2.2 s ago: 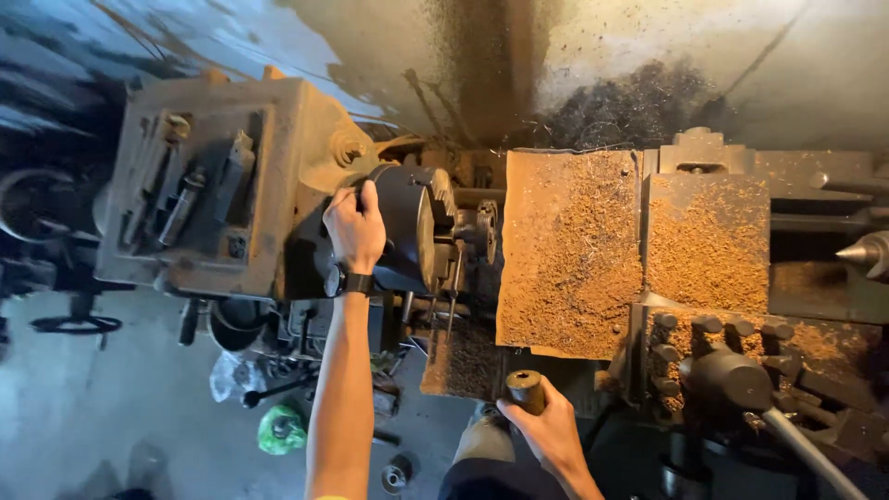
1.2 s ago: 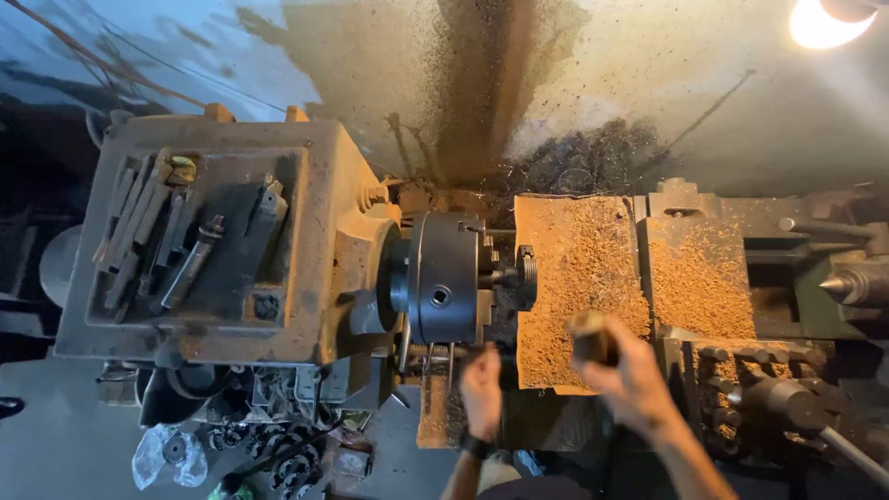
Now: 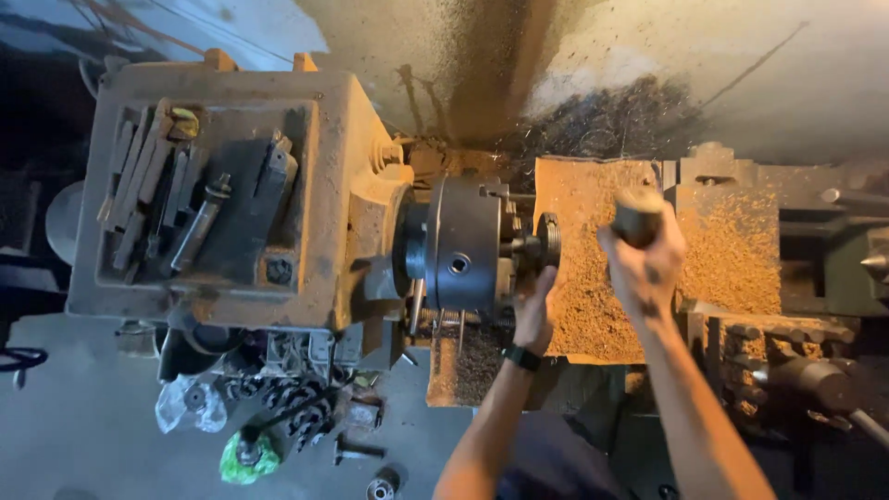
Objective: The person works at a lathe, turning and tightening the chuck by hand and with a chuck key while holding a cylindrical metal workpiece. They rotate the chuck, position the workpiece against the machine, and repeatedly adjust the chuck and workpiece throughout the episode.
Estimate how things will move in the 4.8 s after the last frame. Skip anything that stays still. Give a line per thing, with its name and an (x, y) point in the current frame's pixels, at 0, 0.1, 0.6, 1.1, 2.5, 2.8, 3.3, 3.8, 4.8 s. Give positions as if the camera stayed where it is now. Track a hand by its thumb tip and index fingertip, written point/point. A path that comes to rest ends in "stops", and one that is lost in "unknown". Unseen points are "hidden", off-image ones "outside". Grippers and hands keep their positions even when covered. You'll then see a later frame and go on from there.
brass cylinder with centre hole: (638, 218) (625, 286) (550, 404) (568, 406) (551, 431) (558, 429) (555, 445) (551, 453) (548, 440)
small black switch lever: (332, 354) (332, 354) (296, 336) (288, 335) (292, 349) (282, 352) (283, 342) (288, 356) (319, 365)
left hand: (549, 274)/(544, 261) (533, 298)/(546, 293) (304, 338)/(281, 349) (303, 339)/(290, 345) (326, 403)/(311, 411) (290, 366)/(280, 375) (292, 337)/(285, 358) (295, 362)/(286, 342) (476, 372)/(467, 344)
right hand: (598, 235)/(615, 206) (592, 286)/(606, 271) (527, 422)/(532, 403) (546, 423)/(550, 406) (531, 448)/(534, 426) (540, 448)/(545, 426) (545, 472)/(546, 440) (538, 482)/(541, 450) (542, 466)/(540, 432)

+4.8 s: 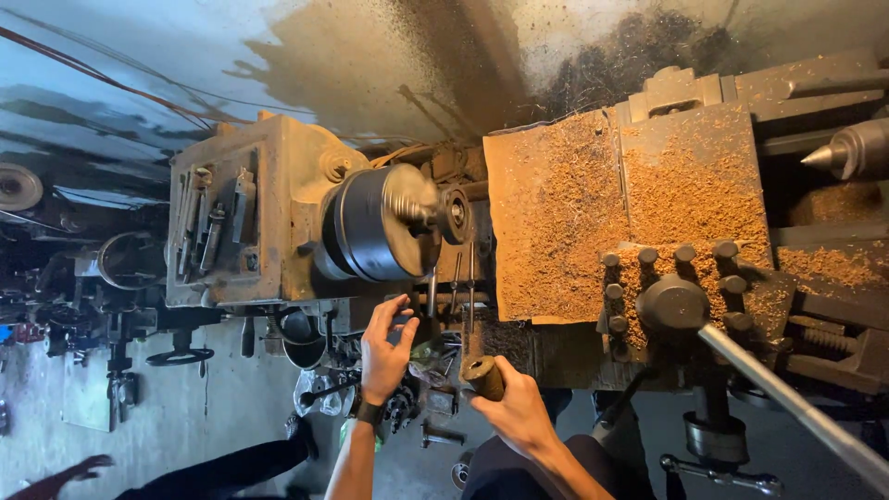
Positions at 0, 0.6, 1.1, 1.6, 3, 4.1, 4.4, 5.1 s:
brass cylinder with centre hole: (485, 378) (489, 372) (490, 194) (471, 170) (468, 362) (472, 370) (475, 370) (482, 350)
left hand: (415, 320)/(406, 297) (420, 269)/(384, 235) (502, 276)/(494, 255) (498, 241)/(497, 227) (328, 327)/(326, 336) (360, 327)/(349, 314) (362, 302)/(351, 286) (420, 270)/(379, 233)
right hand: (475, 399)/(480, 371) (471, 390)/(478, 368) (493, 217)/(481, 185) (490, 186)/(463, 157) (446, 378)/(453, 361) (454, 389)/(460, 367) (457, 389)/(461, 365) (462, 365)/(469, 349)

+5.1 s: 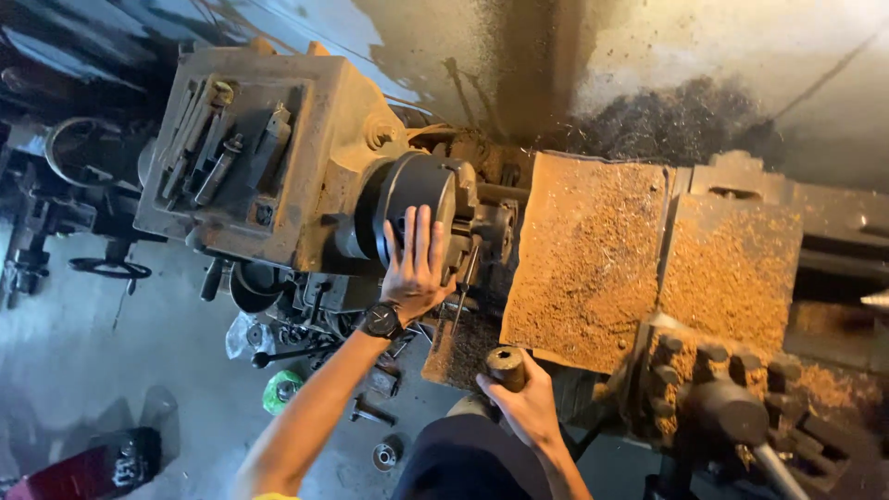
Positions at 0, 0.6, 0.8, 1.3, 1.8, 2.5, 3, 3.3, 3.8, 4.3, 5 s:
brass cylinder with centre hole: (507, 369) (574, 311) (539, 203) (522, 169) (559, 188) (482, 354) (490, 361) (490, 361) (489, 364) (479, 363) (435, 395)
round steel lathe chuck: (422, 212) (425, 192) (410, 206) stops
steel shaft workpiece with disc end: (501, 231) (501, 231) (501, 231) (513, 222) (513, 221) (473, 222) stops
small black switch lever: (315, 301) (315, 301) (315, 301) (315, 301) (315, 301) (290, 279) (296, 287) (301, 283) (294, 284) (287, 284) (289, 290)
left hand: (457, 265)/(432, 216) (471, 205)/(463, 175) (537, 290)/(534, 281) (545, 243)/(547, 228) (525, 257)/(527, 247) (300, 286)/(291, 296) (304, 297)/(303, 283) (310, 293)/(294, 280) (342, 276)/(335, 262) (299, 300)/(294, 303) (307, 286)/(293, 290)
right hand: (482, 380)/(491, 364) (543, 320)/(563, 293) (537, 223)/(540, 181) (530, 195)/(518, 155) (529, 212)/(546, 175) (460, 362)/(467, 347) (469, 370)/(476, 354) (469, 372)/(476, 356) (470, 375)/(477, 356) (456, 377)/(465, 361) (419, 411)/(427, 386)

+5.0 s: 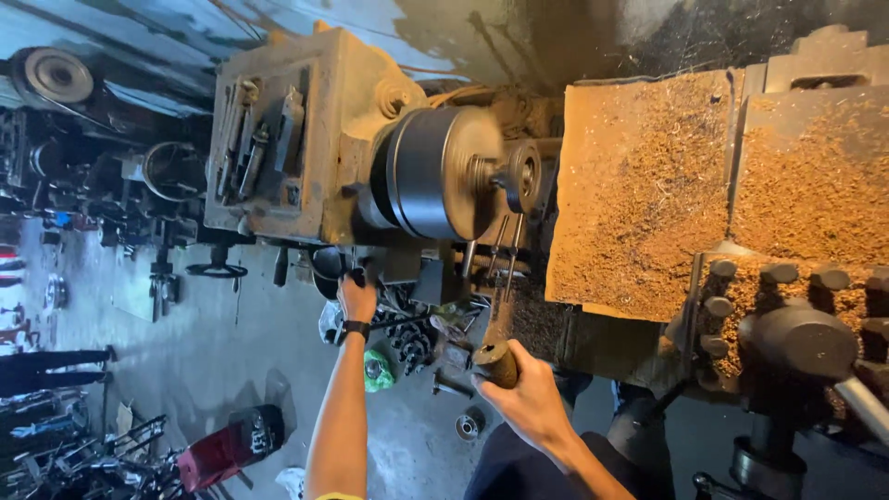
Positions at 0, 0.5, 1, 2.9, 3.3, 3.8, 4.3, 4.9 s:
brass cylinder with centre hole: (496, 365) (497, 360) (500, 354) hidden (542, 195) (515, 173) (518, 148) (497, 335)
steel shaft workpiece with disc end: (521, 176) (521, 176) (521, 176) (521, 176) (521, 176) (513, 202) (505, 208) (483, 203)
left hand: (370, 266)/(358, 272) (371, 277)/(350, 264) (436, 291)/(431, 274) (458, 266)/(446, 241) (542, 271)/(544, 251) (561, 224)/(558, 203) (564, 225)/(567, 206) (400, 301)/(397, 302)

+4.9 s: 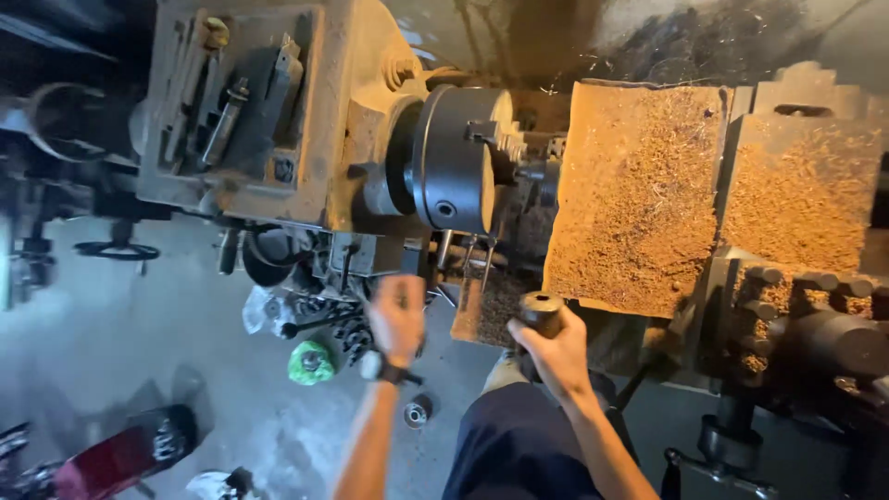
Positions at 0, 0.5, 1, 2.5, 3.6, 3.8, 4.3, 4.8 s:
brass cylinder with centre hole: (542, 315) (551, 334) (554, 337) (539, 371) (566, 339) stops
small black switch lever: (346, 268) (327, 255) (323, 265) (326, 260) (333, 268) stops
left hand: (415, 281)/(410, 283) (338, 263)/(330, 273) (334, 276)/(323, 261) (332, 253)/(325, 271) (464, 292)/(455, 273) (510, 288)/(501, 267) (518, 280)/(510, 261) (519, 274)/(512, 255)
right hand: (514, 324)/(522, 305) (524, 349)/(530, 329) (530, 353)/(536, 332) (520, 390)/(523, 367) (542, 351)/(550, 332) stops

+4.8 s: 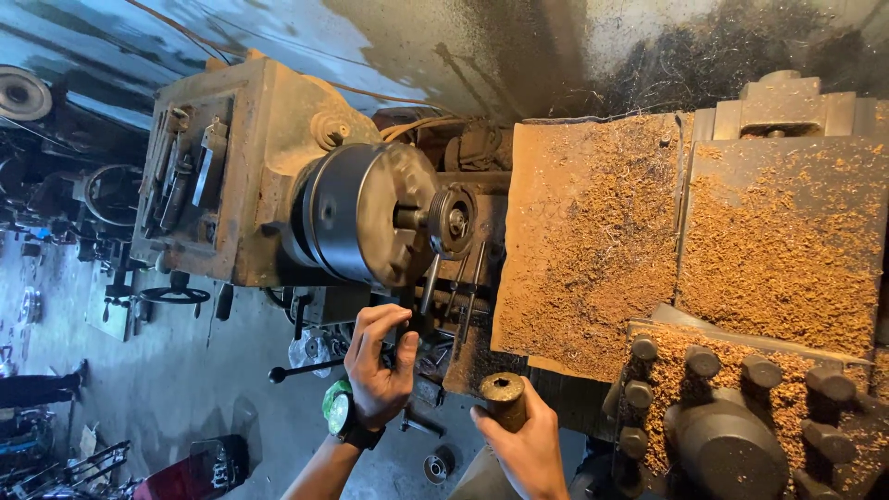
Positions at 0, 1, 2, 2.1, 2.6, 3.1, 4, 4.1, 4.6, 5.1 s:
brass cylinder with centre hole: (504, 400) (473, 222) (495, 193) (509, 237) (478, 347) (481, 361) (480, 371) (483, 370) (486, 372) (511, 377)
round steel lathe chuck: (371, 215) (371, 215) (371, 215) (371, 215) (371, 215) (371, 215) (371, 215) (371, 215) (371, 215) (395, 210)
small black switch lever: (300, 315) (300, 315) (300, 315) (300, 315) (324, 302) stops
left hand: (413, 331)/(404, 312) (524, 291)/(515, 261) (538, 262)/(534, 233) (528, 279)/(527, 255) (328, 309)/(316, 312) (339, 305)/(325, 307) (395, 341)/(389, 318) (396, 340)/(390, 318) (356, 286)/(347, 270) (362, 174)/(365, 181)
right hand: (474, 412)/(487, 388) (475, 246)/(471, 199) (484, 225)/(485, 176) (479, 254)/(491, 220) (452, 357)/(464, 340) (454, 373)/(464, 354) (453, 382)/(463, 365) (455, 382)/(465, 364) (463, 386)/(472, 364) (487, 391)/(500, 366)

